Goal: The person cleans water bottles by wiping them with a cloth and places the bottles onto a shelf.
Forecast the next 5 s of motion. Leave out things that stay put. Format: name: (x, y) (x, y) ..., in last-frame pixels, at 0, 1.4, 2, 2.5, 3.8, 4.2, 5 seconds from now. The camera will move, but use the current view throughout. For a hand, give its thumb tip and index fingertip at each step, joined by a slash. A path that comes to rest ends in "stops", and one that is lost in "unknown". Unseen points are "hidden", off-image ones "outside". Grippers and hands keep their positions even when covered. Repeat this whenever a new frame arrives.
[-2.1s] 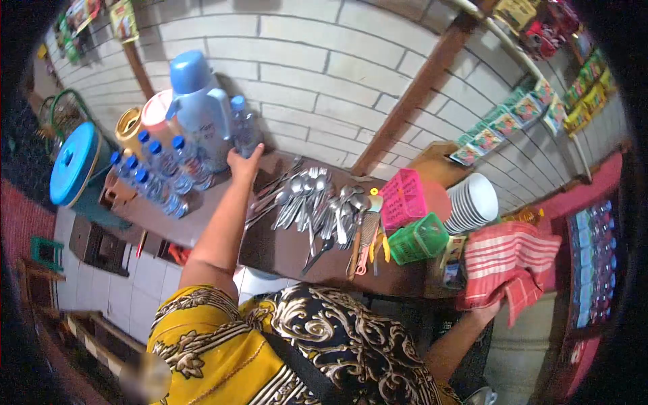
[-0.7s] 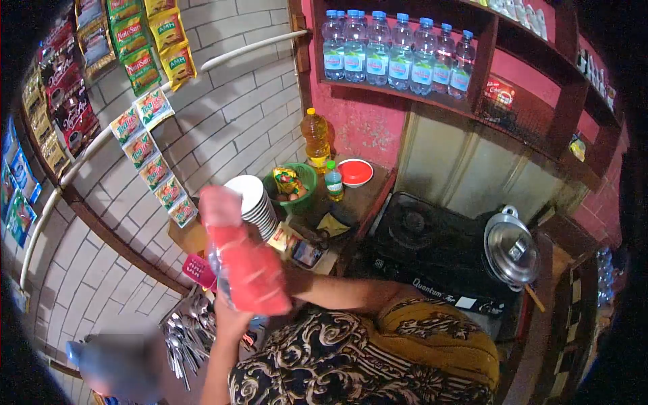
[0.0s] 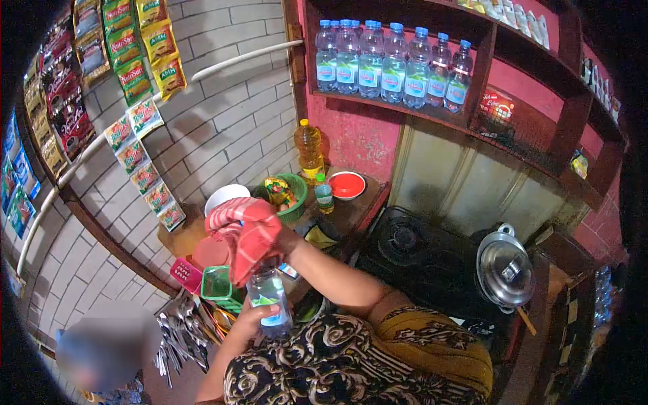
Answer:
red checked cloth: (248, 233) (232, 261) (239, 245) (228, 239) (230, 306) (244, 294) (231, 320)
Le Minerale water bottle with light blue cap: (267, 294) (256, 303) (244, 262) (248, 292) (179, 297) (201, 307) (183, 297)
left hand: (276, 308)/(276, 290) (270, 305)/(253, 281) (268, 304)/(242, 281) (240, 317)/(268, 307) (148, 282)/(151, 274) (199, 295)/(185, 286) (161, 276)/(161, 266)
right hand: (241, 224)/(228, 219) (237, 280)/(230, 237) (232, 274)/(258, 233) (241, 264)/(220, 245) (239, 312)/(224, 304) (235, 287)/(232, 292) (239, 335)/(222, 309)

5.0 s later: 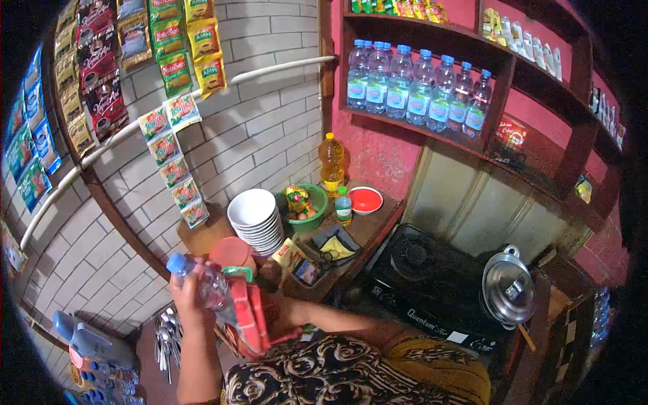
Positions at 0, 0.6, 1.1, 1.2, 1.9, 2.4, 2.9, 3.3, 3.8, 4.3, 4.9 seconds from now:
red checked cloth: (253, 319) (254, 333) (262, 295) (266, 293) (252, 269) (230, 255) (240, 240) (247, 261) (248, 264) (248, 273) (237, 295)
Le Minerale water bottle with light blue cap: (215, 292) (218, 306) (225, 272) (225, 276) (261, 302) (256, 315) (257, 285) (251, 292) (262, 293) (247, 262) (225, 291)
left hand: (194, 269)/(194, 259) (207, 296)/(213, 277) (241, 287)/(234, 270) (235, 284)/(231, 269) (262, 299)/(254, 284) (221, 296)/(268, 294) (280, 318)/(267, 299) (270, 310)/(242, 288) (264, 325)/(284, 320) (273, 314)/(235, 283) (206, 261)/(214, 258)
right hand: (260, 333)/(244, 308) (257, 340)/(238, 302) (261, 314)/(256, 284) (261, 309)/(261, 283) (247, 291)/(246, 262) (236, 249)/(220, 245) (242, 240)/(238, 228) (240, 278)/(244, 258) (263, 275)/(242, 260) (239, 297)/(246, 266) (242, 317)/(230, 283)

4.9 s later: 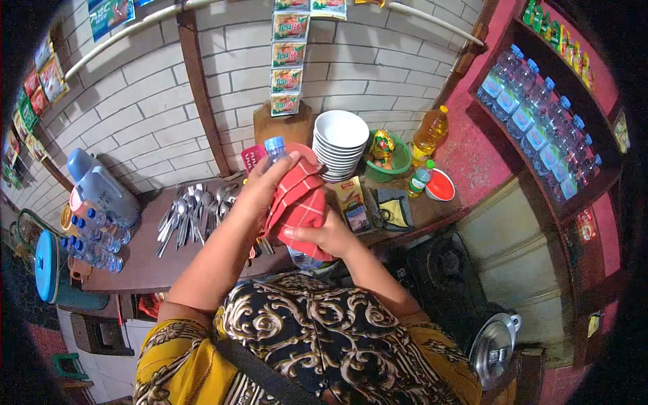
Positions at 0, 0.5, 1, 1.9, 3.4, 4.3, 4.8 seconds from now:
red checked cloth: (299, 208) (307, 241) (317, 229) (292, 226) (342, 125) (349, 131) (349, 131)
Le Minerale water bottle with light blue cap: (291, 197) (281, 190) (294, 208) (269, 182) (188, 223) (562, 201) (579, 183)
left hand: (291, 156)/(296, 157) (257, 140)/(267, 140) (316, 211)/(298, 178) (257, 147)/(257, 143) (153, 175)/(177, 164) (324, 272)/(319, 255) (279, 263)/(269, 262)
right hand: (293, 233)/(296, 190) (317, 210)/(292, 210) (318, 200)/(297, 199) (291, 256)/(297, 214) (302, 151)/(307, 131) (524, 209)/(540, 194) (564, 180)/(577, 185)

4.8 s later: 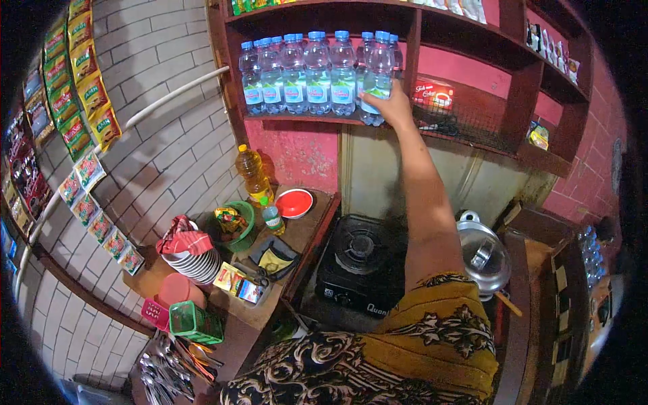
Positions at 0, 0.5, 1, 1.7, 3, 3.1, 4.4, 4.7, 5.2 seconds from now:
red checked cloth: (183, 238) (183, 238) (183, 238) (183, 238) (183, 238) (183, 238) (275, 349) (291, 351) (270, 362)
Aqua water bottle with dark blue cap: hidden hidden hidden hidden hidden hidden outside (237, 398) (273, 403)
left hand: (227, 369)/(225, 373) (228, 368)/(225, 371) (227, 365)/(224, 368) (213, 399)/(208, 400) unknown
right hand: (362, 96)/(386, 82) (357, 95)/(375, 79) (355, 94)/(377, 77) (311, 171)/(323, 160) (178, 293)/(181, 287) (184, 284)/(186, 279) (273, 354)/(272, 361) (295, 343)/(278, 356) (253, 373)/(245, 359)

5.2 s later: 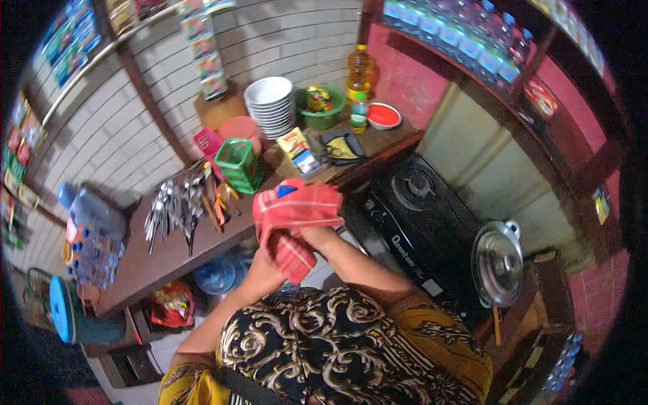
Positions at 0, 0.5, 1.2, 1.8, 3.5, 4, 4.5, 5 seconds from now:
red checked cloth: (296, 218) (254, 210) (266, 217) (279, 233) (302, 238) (310, 241) (324, 242) (321, 226)
Aqua water bottle with dark blue cap: (287, 238) (234, 269) (233, 270) (254, 227) (289, 206) (295, 227) (276, 229) (300, 232)
left hand: (301, 266)/(288, 234) (247, 275)/(243, 259) (229, 273)/(248, 269) (269, 279)/(264, 257) (312, 261)/(288, 235) (286, 209)/(280, 194) (247, 205)/(243, 197) (328, 246)/(295, 212)
right hand: (282, 208)/(281, 195) (227, 201)/(223, 192) (242, 205)/(235, 203) (256, 238)/(256, 214) (300, 245)/(292, 237) (308, 229)/(296, 213) (330, 238)/(319, 221) (295, 239)/(283, 223)

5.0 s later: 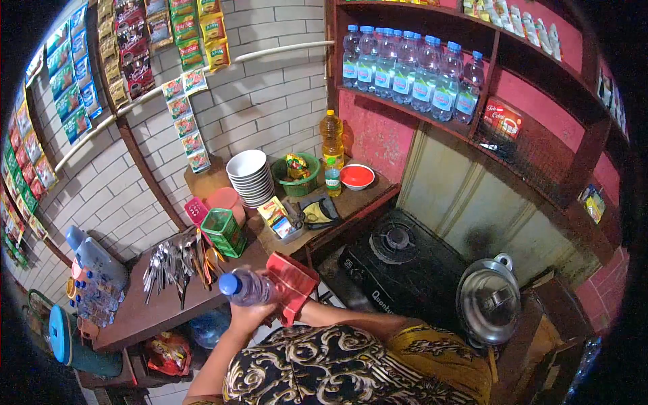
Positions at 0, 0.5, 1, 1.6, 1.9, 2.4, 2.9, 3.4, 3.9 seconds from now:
red checked cloth: (292, 286) (279, 298) (283, 304) (282, 292) (281, 259) (273, 269) (244, 277) (187, 327) (174, 324)
Aqua water bottle with dark blue cap: (253, 288) (221, 271) (239, 261) (258, 281) (267, 297) (266, 312) (235, 311) (163, 317) (149, 314)
left hand: (279, 301)/(248, 271) (252, 286)/(243, 261) (258, 280)/(249, 267) (271, 300)/(266, 275) (286, 313)/(275, 283) (285, 315)/(274, 282) (253, 323)/(245, 296) (181, 343)/(165, 307) (159, 331)/(153, 306)
right hand: (261, 296)/(252, 282) (274, 282)/(266, 267) (276, 280)/(269, 278) (293, 291)/(287, 289) (270, 240)/(257, 247) (263, 245)/(253, 249) (221, 271)/(227, 256) (160, 308)/(168, 296) (155, 312)/(161, 307)

